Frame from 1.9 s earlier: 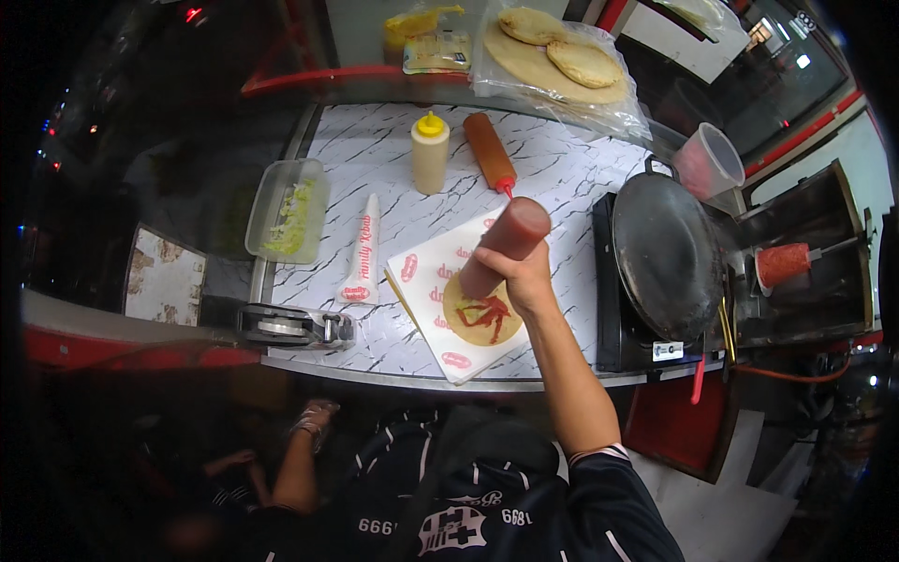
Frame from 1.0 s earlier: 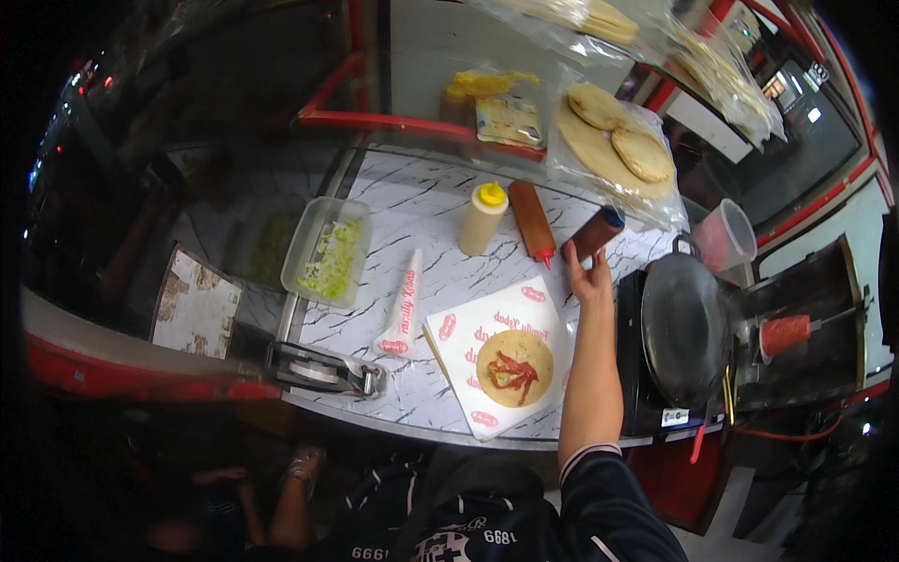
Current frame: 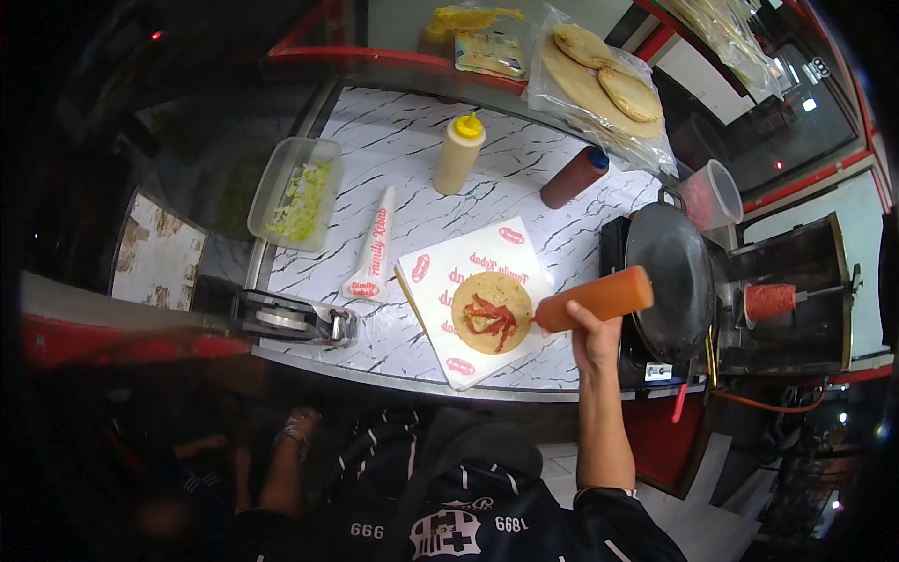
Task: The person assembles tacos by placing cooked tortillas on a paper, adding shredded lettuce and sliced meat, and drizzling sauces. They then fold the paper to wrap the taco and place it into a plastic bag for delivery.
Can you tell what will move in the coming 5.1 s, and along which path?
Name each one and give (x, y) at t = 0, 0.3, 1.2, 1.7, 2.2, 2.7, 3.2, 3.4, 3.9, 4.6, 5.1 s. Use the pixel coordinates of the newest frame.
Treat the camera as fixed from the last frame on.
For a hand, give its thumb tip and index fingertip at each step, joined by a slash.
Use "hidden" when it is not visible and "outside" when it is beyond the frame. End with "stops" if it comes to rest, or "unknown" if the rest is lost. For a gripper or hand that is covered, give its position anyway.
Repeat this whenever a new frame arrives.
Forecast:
orange sauce bottle with red cap: (596, 301) (597, 295) (609, 291) (505, 212) (510, 170) stops
mayonnaise bottle with yellow cap: (458, 155) (458, 155) (458, 155) (458, 155) (458, 155) (591, 261) (652, 321) (579, 322) (593, 323) (558, 308) (614, 308)
left hand: (324, 423)/(315, 417) (323, 421)/(316, 421) (320, 422)/(317, 413) (309, 405)/(307, 403) (304, 443)/(300, 441) (302, 416)/(307, 422) (315, 414)/(315, 412) (311, 418)/(313, 418) (305, 409)/(306, 411) (313, 407)/(313, 414) (315, 417)/(313, 417)
right hand: (562, 302)/(586, 273) (579, 296)/(595, 276) (566, 305)/(592, 276) (494, 222)/(511, 207) (451, 180)/(489, 150) (603, 251)/(626, 205) (644, 327)/(673, 290) (587, 331)/(609, 292) (596, 337)/(617, 312) (571, 321)/(602, 291) (601, 315)/(641, 253)

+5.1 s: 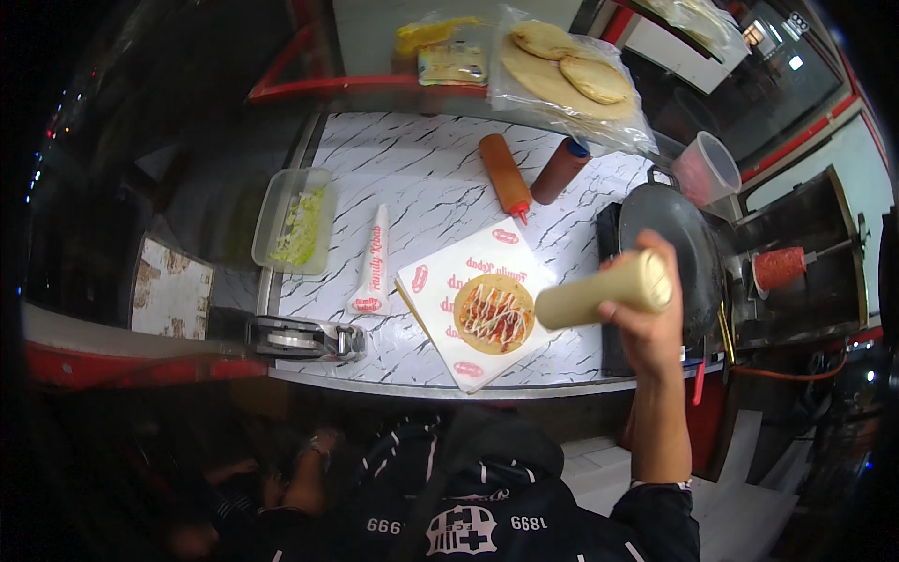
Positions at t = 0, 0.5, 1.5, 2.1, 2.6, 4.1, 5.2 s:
mayonnaise bottle with yellow cap: (598, 292) (433, 164) (443, 159) stops
small tortilla topped with meat: (494, 313) (494, 313) (494, 312) (502, 306) (503, 308) (473, 342) hidden
white wrapping paper with red print: (478, 302) (478, 302) (479, 298) (483, 300) (481, 301) (482, 302) (500, 295)
left hand: (340, 434)/(338, 435) (331, 409)/(329, 412) (448, 309)/(449, 311) (473, 315)/(472, 305) (481, 323)/(493, 310) (449, 356)/(460, 346) (476, 291)/(476, 281)
right hand: (591, 301)/(626, 234) (451, 154)/(436, 149) (534, 305)/(539, 303) (546, 307)/(554, 302) (511, 267)/(514, 257) (483, 358)/(485, 349) (492, 321)/(491, 299)

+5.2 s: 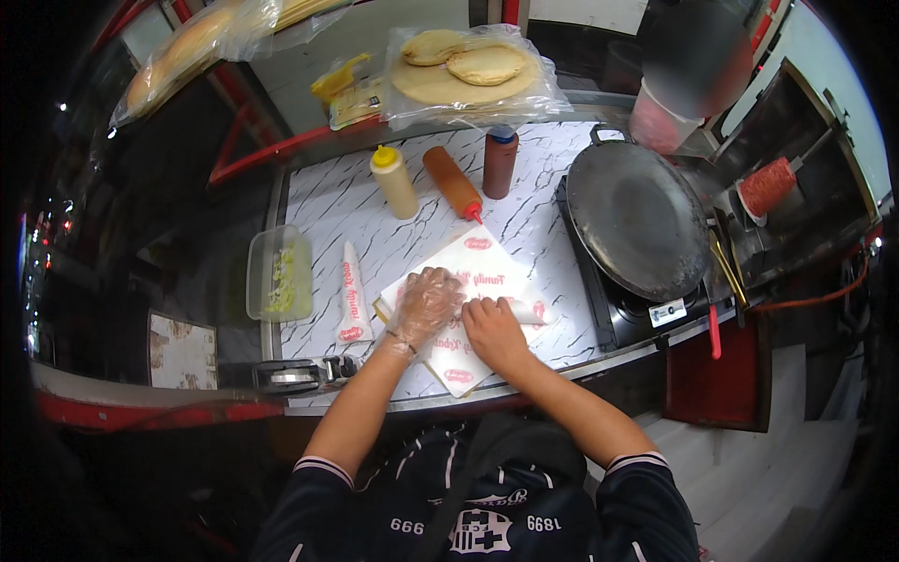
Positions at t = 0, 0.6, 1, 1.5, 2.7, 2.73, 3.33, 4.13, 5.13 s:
white wrapping paper with red print: (478, 298) (478, 295) (462, 280) (456, 261) (287, 445) (277, 445) (226, 417) (388, 405) (468, 336)
left hand: (456, 299)/(454, 290) (448, 316)/(450, 297) (444, 292)/(448, 282) (446, 280)/(446, 268) (361, 418)/(383, 413) (348, 421)/(371, 417) (303, 409)/(325, 411) (383, 375)/(426, 415) (467, 354)/(463, 362)
right hand: (476, 324)/(472, 304) (474, 323)/(458, 303) (479, 301)/(478, 288) (493, 292)/(484, 268) (360, 362)/(352, 343) (353, 365)/(342, 339) (373, 364)/(378, 358) (422, 374)/(432, 354) (489, 356)/(500, 367)

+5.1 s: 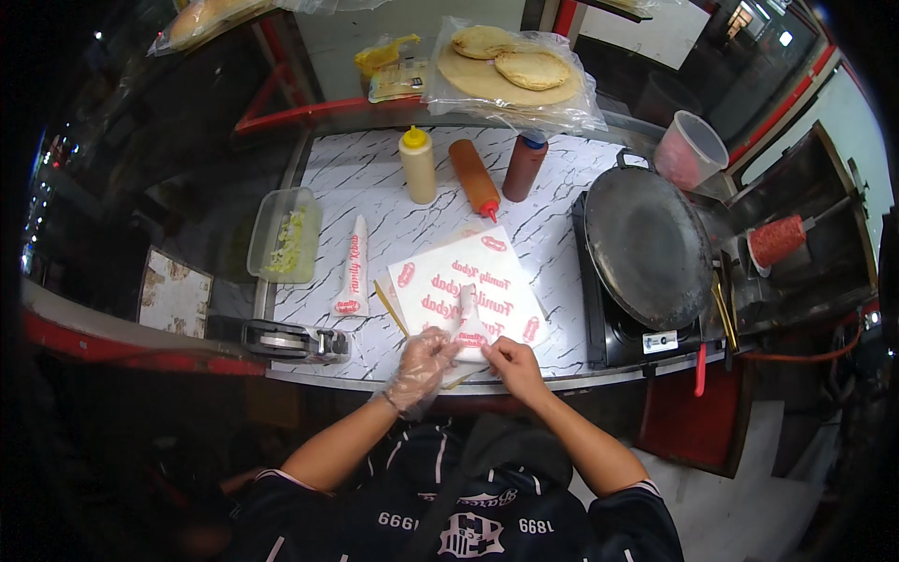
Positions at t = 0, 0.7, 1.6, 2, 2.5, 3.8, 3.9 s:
white wrapping paper with red print: (469, 326) (460, 314) (461, 313) (465, 312) (464, 311) (353, 269) (353, 269)
gold metal tongs: (725, 312) (725, 312) (725, 312) (725, 312) (725, 312) (701, 225) (660, 180)
left hand: (459, 345)/(454, 353) (471, 376)/(461, 337) (479, 370)/(475, 333) (479, 379)/(473, 337) (473, 374)/(468, 333) (470, 26)/(466, 23) (466, 28)/(459, 23)
right hand: (480, 351)/(488, 364) (459, 319)/(461, 299) (351, 353)/(352, 348) (460, 325)/(462, 319) (464, 290)/(475, 284) (723, 264)/(708, 286) (689, 212)/(680, 247)

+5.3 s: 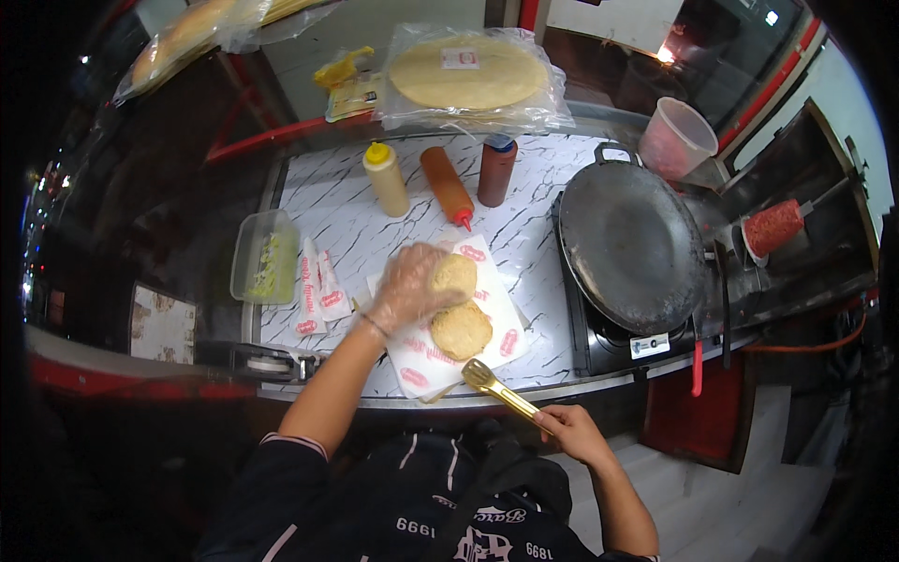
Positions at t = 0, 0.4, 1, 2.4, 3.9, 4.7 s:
gold metal tongs: (506, 395) (536, 380) (533, 371) (557, 370) (498, 367) (698, 309)
handful of shredded lettuce: hidden hidden (286, 268) (465, 325) (449, 325) (449, 325)
left hand: (458, 297)/(448, 261) (430, 310)/(436, 266) (292, 249)/(298, 235) (461, 334)/(459, 312) (306, 274)/(308, 256) (410, 312)/(405, 311)
right hand: (536, 415)/(533, 422) (564, 406)/(560, 411) (558, 406)/(550, 408) (597, 403)/(592, 390) (513, 401)/(528, 382) (707, 351)/(716, 336)

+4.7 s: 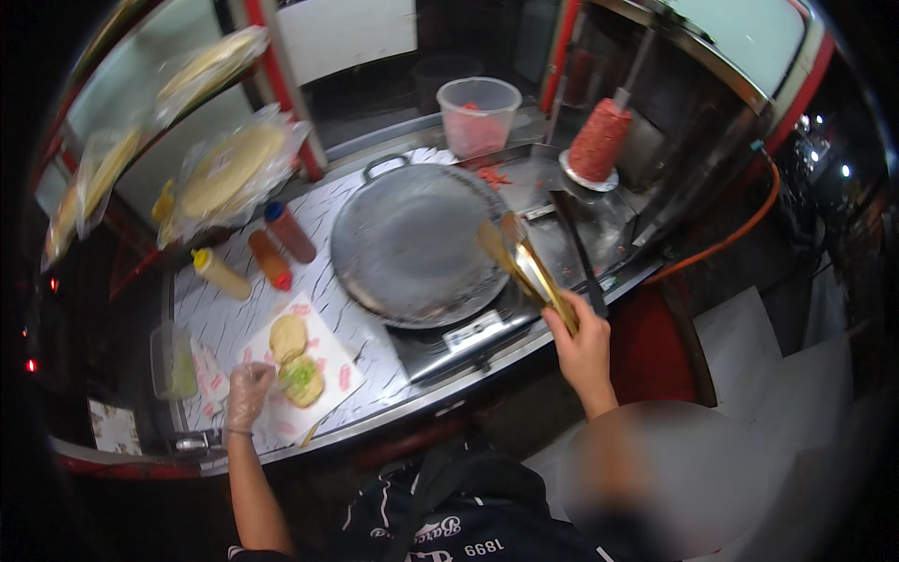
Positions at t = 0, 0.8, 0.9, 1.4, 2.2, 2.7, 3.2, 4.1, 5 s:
gold metal tongs: (530, 274) (504, 218) (496, 197) (506, 176) (326, 385) (339, 373) (374, 354) (514, 198) (497, 169)
bunch of red meat slices: (492, 177) (492, 177) (493, 170) (487, 165) (287, 378) (284, 381) (299, 382) stops
left hand: (271, 376)/(270, 376) (239, 452)/(234, 449) (246, 437)/(240, 434) (247, 457)/(245, 454) (303, 407)/(288, 364) (303, 400)/(297, 372) (295, 392)/(291, 379) (285, 432)/(250, 407) (265, 452)/(252, 439)
right hand: (547, 314)/(557, 293) (523, 216)/(530, 234) (506, 198)/(511, 216) (526, 183)/(528, 184) (352, 387)/(358, 384) (356, 376)/(368, 363) (403, 379)/(411, 358) (526, 207)/(534, 217) (529, 173)/(525, 178)

